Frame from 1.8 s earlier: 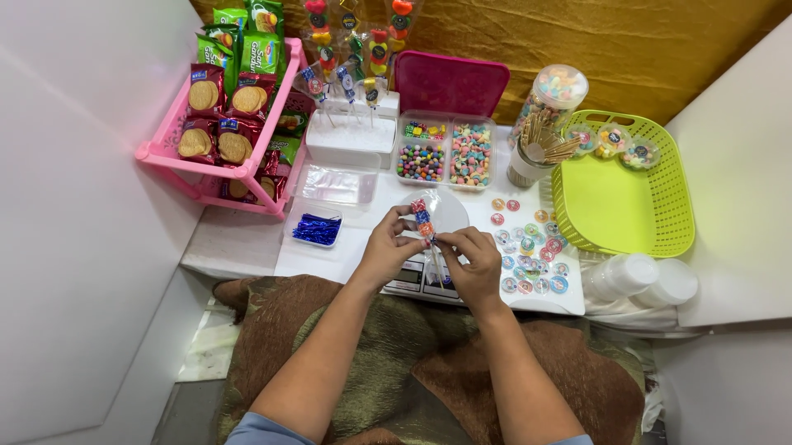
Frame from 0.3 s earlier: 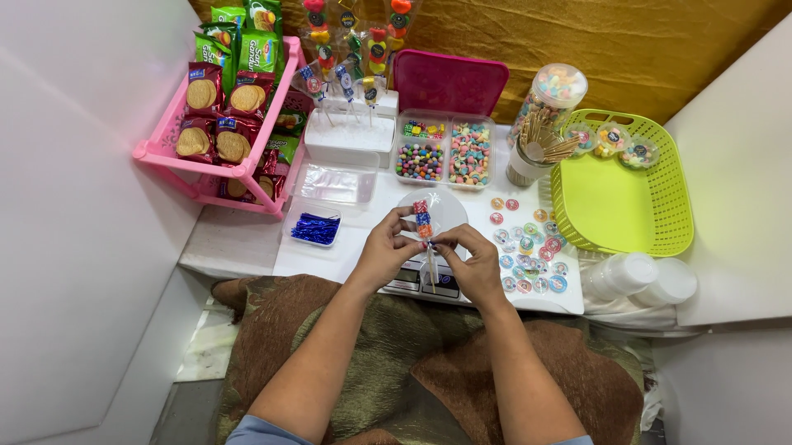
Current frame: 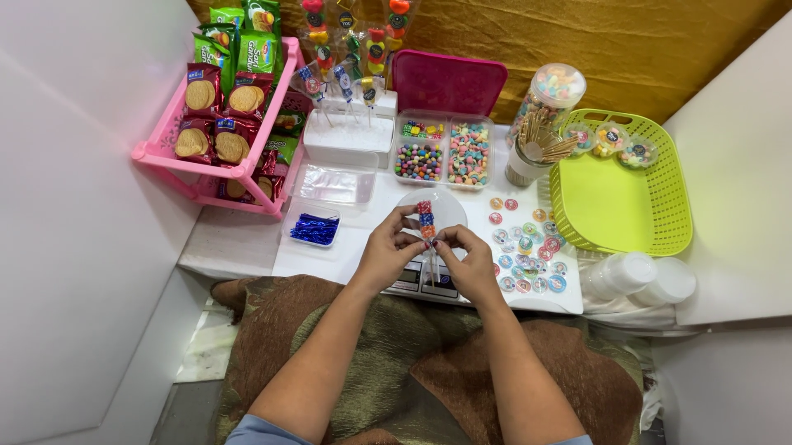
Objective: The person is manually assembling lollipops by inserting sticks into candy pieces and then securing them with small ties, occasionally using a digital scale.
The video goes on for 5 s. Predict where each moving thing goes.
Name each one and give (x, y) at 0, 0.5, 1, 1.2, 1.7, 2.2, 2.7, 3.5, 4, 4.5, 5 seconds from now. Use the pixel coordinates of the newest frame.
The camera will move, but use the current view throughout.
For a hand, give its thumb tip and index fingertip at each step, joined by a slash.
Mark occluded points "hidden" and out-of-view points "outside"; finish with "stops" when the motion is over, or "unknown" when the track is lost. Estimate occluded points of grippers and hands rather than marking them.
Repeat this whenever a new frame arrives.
wrapped candy lollipop on a stick: (427, 229) (425, 229) (427, 237) (429, 235) (422, 221) (421, 221) (414, 218) (400, 216) (421, 223) (419, 223) (411, 223)
left hand: (426, 247)/(417, 209) (420, 246)/(415, 209) (408, 226)/(418, 229) (409, 228)/(416, 230) (419, 245)/(416, 230) (419, 248)/(415, 226) (420, 238)/(406, 225) (409, 230)/(397, 220) (417, 241)/(414, 228) (412, 233)/(406, 227) (396, 238)/(392, 232)
right hand: (435, 243)/(434, 241) (439, 237)/(437, 228) (438, 240)/(440, 236) (437, 239)/(439, 235) (430, 253)/(431, 238) (441, 245)/(433, 236) (440, 239)/(435, 226) (421, 255)/(427, 237) (485, 239)/(480, 229) (550, 246)/(544, 238) (526, 249)/(531, 242)

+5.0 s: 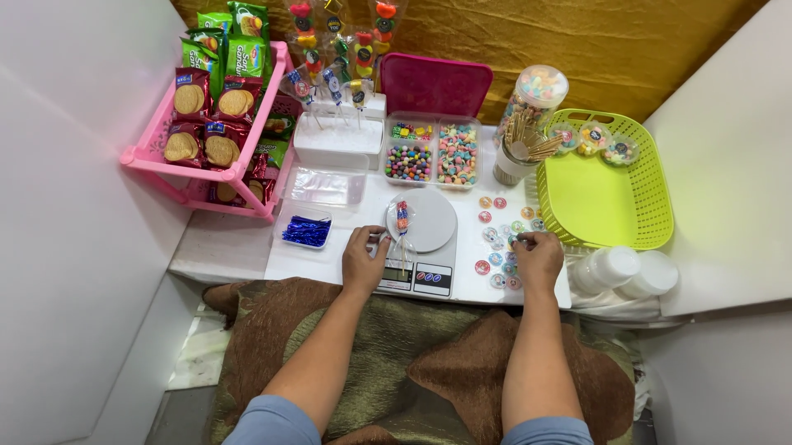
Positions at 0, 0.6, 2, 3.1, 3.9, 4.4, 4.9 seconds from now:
wrapped candy lollipop on a stick: (402, 224) (402, 224) (402, 224) (406, 237) (419, 234) stops
round green sticker label: hidden hidden (535, 230) (429, 241) (430, 230) (426, 230) (422, 232)
left hand: (388, 239)/(383, 233) (388, 240)/(384, 233) (387, 240)/(384, 234) (406, 249)/(396, 229) (423, 240)/(414, 217) (430, 242)/(420, 217) (422, 238)/(417, 220)
right hand: (516, 246)/(521, 238) (519, 245)/(520, 242) (535, 237)/(534, 237) (432, 245)/(431, 236) (436, 232)/(441, 217) (435, 233)/(439, 218) (429, 234)/(435, 218)

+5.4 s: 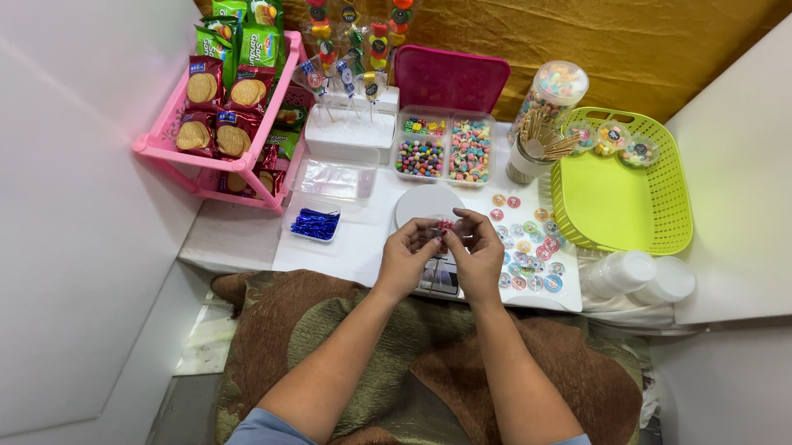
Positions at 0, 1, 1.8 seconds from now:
left hand: (441, 243)/(441, 223) (430, 232)/(429, 227) (434, 250)/(432, 238)

